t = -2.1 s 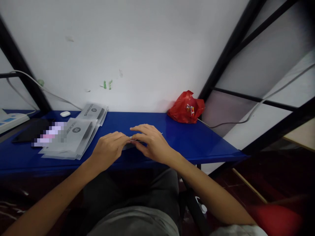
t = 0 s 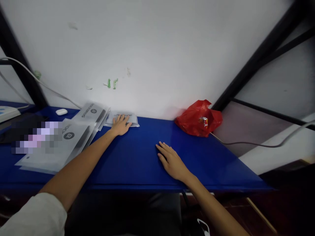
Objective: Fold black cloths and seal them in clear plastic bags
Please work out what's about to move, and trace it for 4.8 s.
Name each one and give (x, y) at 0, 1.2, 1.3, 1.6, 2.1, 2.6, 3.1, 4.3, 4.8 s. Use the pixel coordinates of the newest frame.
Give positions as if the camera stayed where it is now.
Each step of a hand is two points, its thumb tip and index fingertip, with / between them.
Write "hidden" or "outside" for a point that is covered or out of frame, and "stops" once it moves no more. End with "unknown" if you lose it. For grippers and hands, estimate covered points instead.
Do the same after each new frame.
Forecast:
frosted plastic bag with logo: (60, 144) (60, 144) (60, 144) (60, 144) (60, 144) (58, 144) (60, 143) (124, 140) (124, 139)
left hand: (132, 122)/(129, 116) (126, 131)/(123, 125) (125, 133)/(123, 127) (124, 138)/(123, 132) (123, 139)/(122, 133) (98, 140)/(99, 136) (85, 140)/(89, 136) (125, 148)/(132, 149) (124, 144)/(128, 146)
right hand: (158, 154)/(155, 145) (148, 145)/(149, 138) (148, 145)/(149, 138) (149, 144)/(148, 138) (154, 141)/(149, 140) (153, 141)/(152, 141) (153, 141)/(151, 142) (148, 148)/(144, 144) (145, 149)/(142, 148)

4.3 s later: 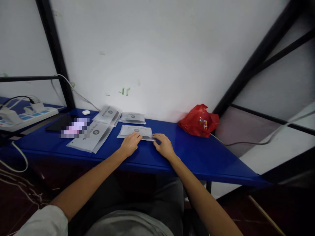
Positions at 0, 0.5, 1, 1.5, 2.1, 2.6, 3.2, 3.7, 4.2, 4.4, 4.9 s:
frosted plastic bag with logo: (135, 132) (135, 132) (135, 131) (137, 131) (137, 131) (136, 131) (140, 132) (142, 141) stops
left hand: (136, 140)/(141, 141) (135, 137)/(138, 139) (148, 142)/(148, 141) (142, 138)/(141, 140) (144, 139)/(142, 140) (141, 139)/(140, 141) (125, 138)/(124, 140) (142, 135)/(142, 132) (140, 135)/(139, 133) stops
right hand: (154, 141)/(151, 138) (151, 141)/(149, 141) (152, 140)/(150, 141) (153, 139)/(150, 139) (151, 140)/(149, 139) (152, 141)/(148, 142) (159, 136)/(155, 137) (155, 141)/(154, 141) (153, 141)/(154, 140) stops

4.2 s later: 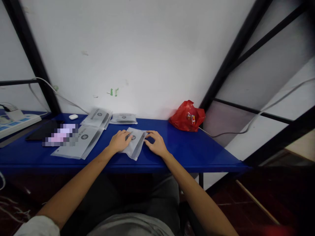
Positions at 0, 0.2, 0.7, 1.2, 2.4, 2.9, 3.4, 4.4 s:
frosted plastic bag with logo: (133, 142) (133, 143) (133, 142) (137, 146) (122, 142) (98, 132) (90, 134) (93, 136)
left hand: (131, 136)/(131, 133) (131, 136)/(131, 134) (131, 136)/(131, 134) (130, 134)/(129, 137) (105, 125)/(107, 126) (115, 131)/(111, 127) (116, 134)/(118, 130) (126, 136)/(124, 131)
right hand: (145, 140)/(145, 139) (144, 140)/(145, 139) (143, 141)/(144, 139) (143, 142)/(144, 137) (147, 140)/(148, 143) (148, 140)/(149, 142) (150, 135)/(149, 134) (155, 138)/(156, 134)

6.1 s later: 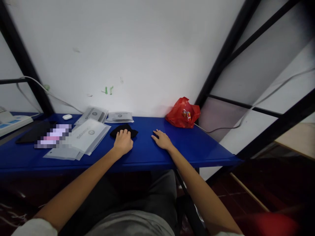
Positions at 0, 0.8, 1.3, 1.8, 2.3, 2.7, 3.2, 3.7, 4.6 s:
black cloth: (124, 132) (135, 140) (132, 138) (139, 140) (140, 139) (140, 140) (139, 141) (138, 141) (135, 142)
left hand: (131, 139)/(130, 136) (122, 123)/(121, 119) (126, 137)/(125, 135) (122, 134)/(122, 129) (126, 146)/(126, 140) (121, 143)/(122, 144) (123, 136)/(122, 133) (119, 142)/(120, 143) (123, 134)/(125, 129)
right hand: (151, 136)/(153, 131) (152, 136)/(153, 132) (136, 147)/(135, 142) (156, 141)/(153, 137) (155, 145)/(155, 141) (159, 144)/(156, 145) (151, 134)/(152, 133) (157, 147)/(156, 147) (155, 141)/(152, 137)

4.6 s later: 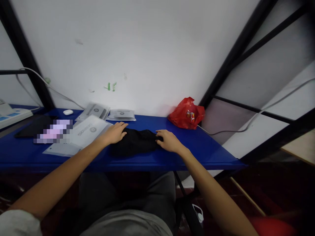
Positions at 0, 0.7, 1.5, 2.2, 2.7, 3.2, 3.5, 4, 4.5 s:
black cloth: (137, 141) (143, 134) (140, 137) (139, 144) (142, 140) (143, 142) (144, 142) (142, 138) (142, 139)
left hand: (125, 132)/(127, 127) (132, 143)/(132, 138) (130, 147)/(133, 138) (125, 138)/(124, 136) (132, 139)/(128, 139) (131, 140)/(129, 142) (135, 145)/(131, 137) (132, 138)/(129, 131) (129, 140)/(125, 132)
right hand: (157, 141)/(155, 137) (160, 133)/(162, 130) (153, 140)/(154, 137) (156, 136)/(156, 135) (160, 133)/(160, 132) (163, 125)/(163, 126) (163, 131)/(166, 128) (157, 132)/(159, 128) (157, 135)/(158, 131)

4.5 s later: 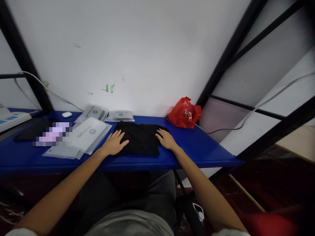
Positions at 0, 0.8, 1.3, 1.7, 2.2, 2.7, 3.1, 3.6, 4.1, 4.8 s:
left hand: (128, 140)/(124, 133) (122, 130)/(119, 133) (123, 131)/(119, 128) (121, 132)/(119, 129) (119, 131)/(117, 128) (118, 128)/(118, 124) (121, 131)/(119, 129) (115, 154)/(119, 151) (115, 149)/(115, 152) (117, 140)/(118, 138)
right hand: (156, 134)/(156, 131) (149, 141)/(147, 141) (149, 141)/(148, 141) (149, 141)/(148, 141) (149, 141)/(148, 141) (150, 140)/(148, 140) (147, 147)/(146, 142) (155, 153)/(152, 152) (158, 147)/(158, 151) (149, 138)/(149, 137)

